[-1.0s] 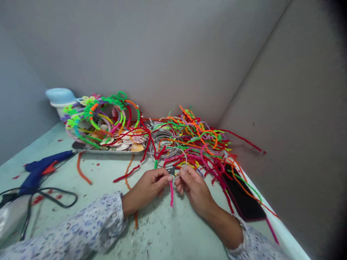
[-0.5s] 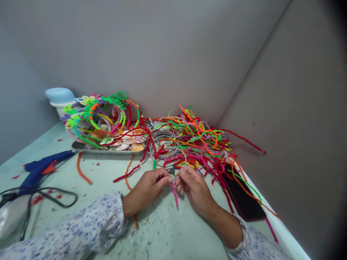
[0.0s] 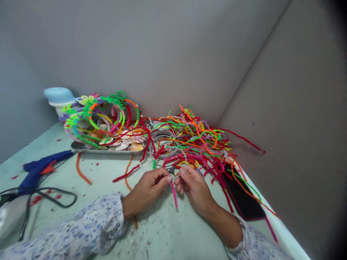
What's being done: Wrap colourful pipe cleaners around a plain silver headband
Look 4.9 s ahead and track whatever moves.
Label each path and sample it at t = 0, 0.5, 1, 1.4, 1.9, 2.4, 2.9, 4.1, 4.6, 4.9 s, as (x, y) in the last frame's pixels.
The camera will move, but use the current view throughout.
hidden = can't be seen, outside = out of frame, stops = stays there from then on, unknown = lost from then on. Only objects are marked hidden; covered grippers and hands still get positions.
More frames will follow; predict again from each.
pink pipe cleaner: (174, 192) (172, 187) (173, 187) (173, 185) (167, 181) (167, 180) (167, 181) (168, 178) stops

